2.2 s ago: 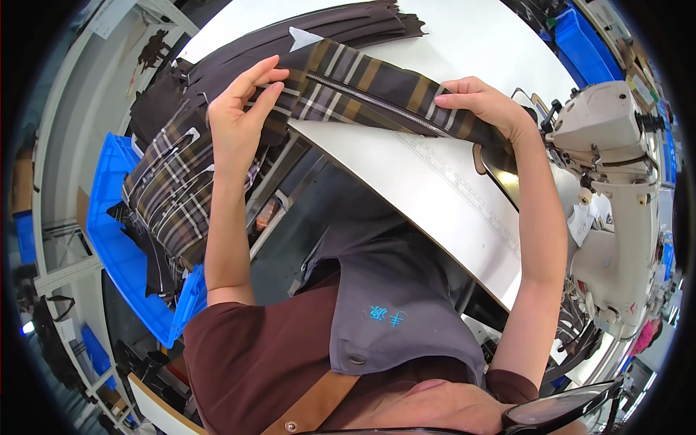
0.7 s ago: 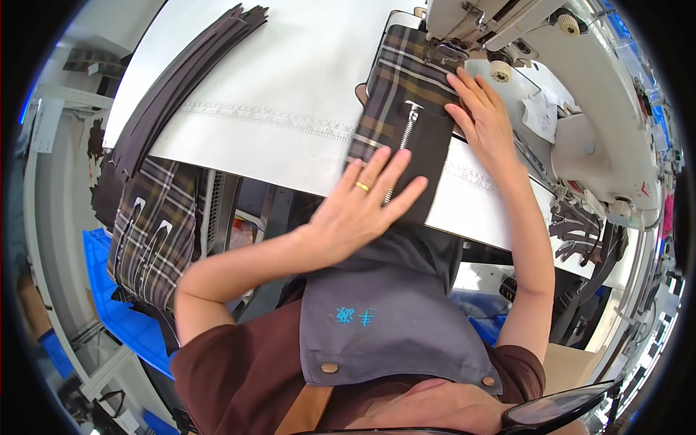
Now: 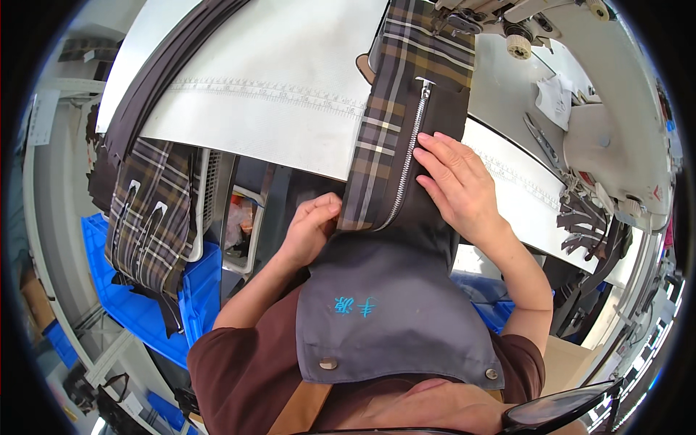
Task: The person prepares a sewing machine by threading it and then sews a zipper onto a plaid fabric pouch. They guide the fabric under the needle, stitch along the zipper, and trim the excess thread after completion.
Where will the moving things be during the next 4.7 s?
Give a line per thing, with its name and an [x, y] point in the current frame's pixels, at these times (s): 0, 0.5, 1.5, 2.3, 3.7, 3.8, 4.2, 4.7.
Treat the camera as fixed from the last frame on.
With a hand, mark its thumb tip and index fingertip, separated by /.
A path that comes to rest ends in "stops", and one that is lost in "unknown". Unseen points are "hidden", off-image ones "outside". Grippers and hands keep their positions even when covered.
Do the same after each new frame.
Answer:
plaid fabric panel with zipper: [407, 152] [402, 158] [414, 135] stops
left hand: [361, 226]/[362, 219] [380, 230]/[377, 215] [418, 32]/[421, 19] [411, 69]/[420, 53] [413, 70]/[420, 59] [413, 68]/[420, 58] [415, 49]/[420, 45] [423, 55]/[426, 51]
right hand: [424, 178]/[422, 153] [425, 145]/[418, 130] [450, 97]/[445, 81] stops

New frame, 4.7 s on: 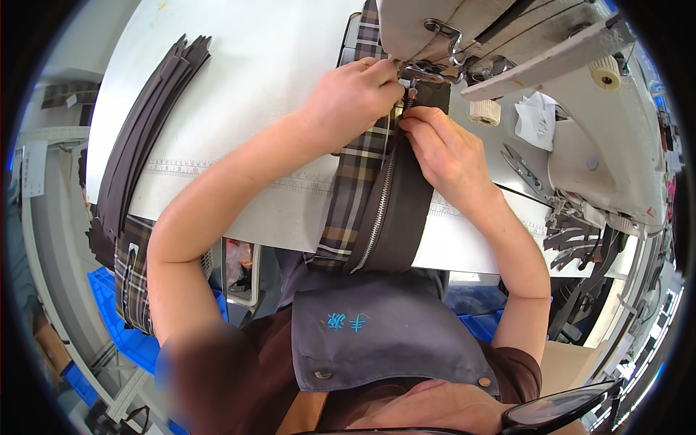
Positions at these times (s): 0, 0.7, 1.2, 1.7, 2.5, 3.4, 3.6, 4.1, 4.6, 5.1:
dark brown fabric strip: hidden hidden hidden hidden hidden hidden [124, 163] [264, 222] [273, 253] [347, 186]
left hand: [388, 99]/[391, 94] [370, 89]/[377, 81] [380, 115]/[388, 96] [375, 120]/[381, 106] [372, 122]/[387, 103] [194, 111]/[190, 100] [150, 91]/[147, 90] [267, 236]/[270, 204] [263, 209]/[288, 190] [349, 118]/[388, 104]
right hand: [418, 138]/[410, 123] [417, 140]/[409, 124] [416, 140]/[409, 124] [412, 137]/[411, 119] [401, 141]/[399, 113] [414, 136]/[406, 108] [415, 134]/[406, 106] [410, 134]/[400, 107] [408, 138]/[400, 112] [402, 142]/[402, 115]

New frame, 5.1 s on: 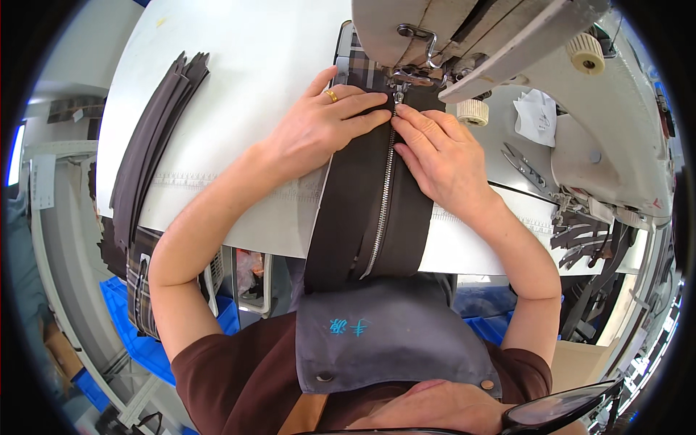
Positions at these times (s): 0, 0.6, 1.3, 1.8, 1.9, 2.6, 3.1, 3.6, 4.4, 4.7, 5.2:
dark brown fabric strip: [348, 194] [349, 185] [351, 186] [353, 185] [351, 185] [348, 184] [345, 184] [347, 180] [352, 184] stops
left hand: [347, 126]/[385, 109] [357, 117]/[382, 102] [341, 129]/[393, 110] [334, 124]/[396, 104] [330, 127]/[393, 105] [345, 128]/[383, 105] [321, 126]/[391, 102] [333, 124]/[395, 103] [357, 129]/[394, 103] [355, 133]/[394, 103] [355, 134]/[393, 104]
right hand: [401, 147]/[399, 120] [404, 149]/[400, 123] [399, 155]/[405, 112] [406, 158]/[424, 98] [433, 172]/[453, 110] [672, 219]/[668, 204] [646, 231]/[654, 218] [415, 87]/[417, 85] [437, 84]/[421, 84] [431, 78]/[416, 78] [427, 88]/[424, 92]

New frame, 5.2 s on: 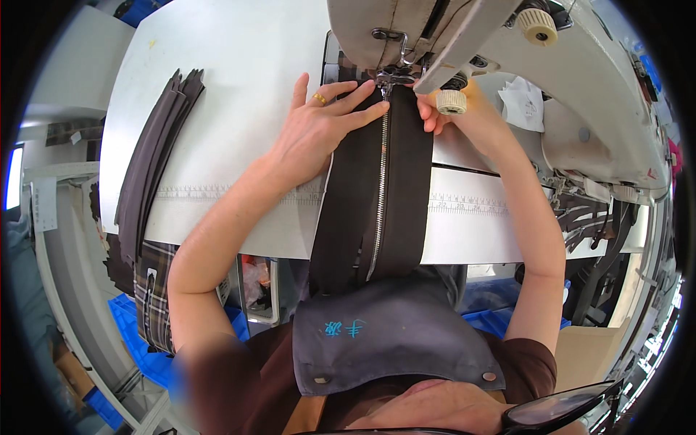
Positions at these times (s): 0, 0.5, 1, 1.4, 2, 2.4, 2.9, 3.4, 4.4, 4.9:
left hand: [349, 138]/[382, 105] [343, 128]/[384, 108] [344, 133]/[379, 119] [334, 138]/[382, 121] [328, 129]/[387, 111] [330, 122]/[387, 104] [336, 124]/[383, 107] [344, 255]/[359, 239] [355, 252]/[371, 241] [338, 189]/[369, 168]
right hand: [413, 87]/[411, 91] [400, 100]/[398, 89] [401, 100]/[398, 89] [398, 99]/[397, 88] [399, 94]/[412, 87] [432, 110]/[405, 86] [427, 115]/[414, 97] [403, 253]/[386, 228] [393, 265]/[383, 243] [394, 265]/[380, 243]

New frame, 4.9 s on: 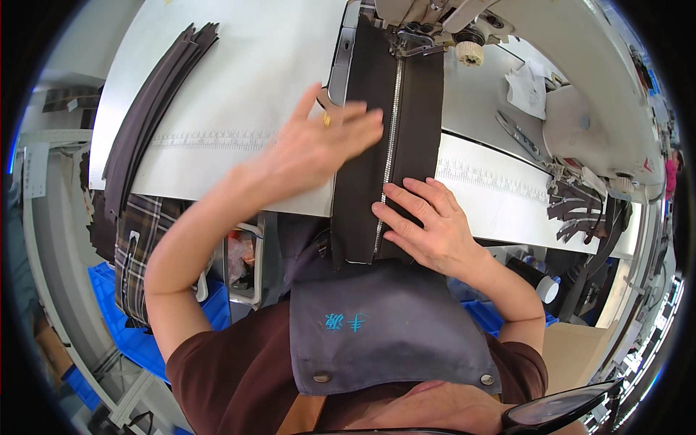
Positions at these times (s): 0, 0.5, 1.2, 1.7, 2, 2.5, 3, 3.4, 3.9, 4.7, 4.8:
plaid fabric panel with zipper: [394, 136] [394, 134] [396, 106] [399, 87] [398, 82] [389, 80] [395, 77] [391, 83] stops
dark brown fabric strip: [361, 152] [364, 139] [365, 123] [372, 105] [372, 90] [370, 50] [372, 37] [369, 26] [367, 23] stops
left hand: [340, 150]/[374, 131] [372, 102]/[386, 80] [372, 109]/[382, 84] [370, 104]/[380, 85] [370, 101]/[380, 81] [369, 95]/[380, 79] [371, 86]/[379, 69] [383, 73]/[386, 60] [383, 62]/[383, 56] stops
right hand: [391, 234]/[379, 207] [392, 236]/[380, 207] [398, 217]/[383, 190] [414, 175]/[390, 150] [415, 146]/[390, 124] [419, 103]/[395, 84] [437, 61]/[436, 72] [400, 76]/[400, 66] [402, 141]/[398, 105] [396, 142]/[396, 129] [395, 143]/[395, 129]

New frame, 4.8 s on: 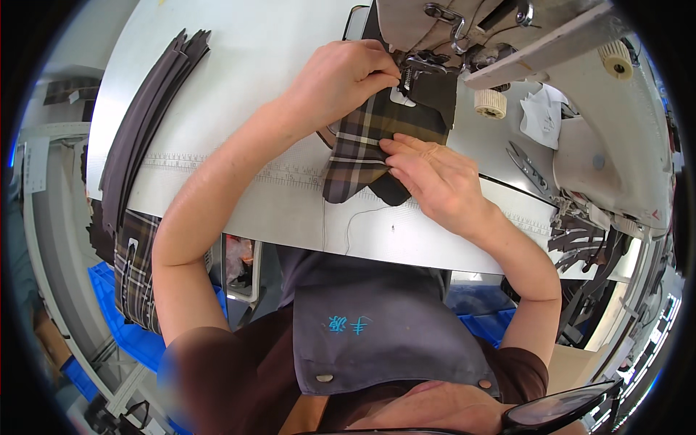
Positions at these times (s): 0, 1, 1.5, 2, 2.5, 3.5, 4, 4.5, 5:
plaid fabric panel with zipper: [396, 109] [389, 104] [389, 100] [389, 99] [389, 100] [287, 162] [288, 162] [313, 161] [367, 149]
dark brown fabric strip: [374, 30] [370, 37] [370, 34] [369, 34] [370, 36] [254, 165] [258, 170] [283, 173] hidden
metal thread snips: [527, 166] [527, 166] [527, 166] [527, 166] [527, 166] [496, 189] [424, 171] [519, 160] [519, 160]
left hand: [392, 82]/[393, 71] [368, 82]/[391, 76] [368, 81]/[390, 77] [368, 76]/[390, 73] [364, 81]/[386, 73] [306, 254]/[308, 248] [310, 259]/[315, 255] [329, 265]/[342, 260] [352, 145]/[364, 124]
right hand: [397, 172]/[398, 159] [432, 114]/[411, 85] [432, 108]/[409, 81] [434, 106]/[408, 80] [432, 107]/[412, 85] [480, 189]/[497, 176] [412, 181]/[422, 163] [406, 249]/[424, 231] [369, 288]/[361, 284]

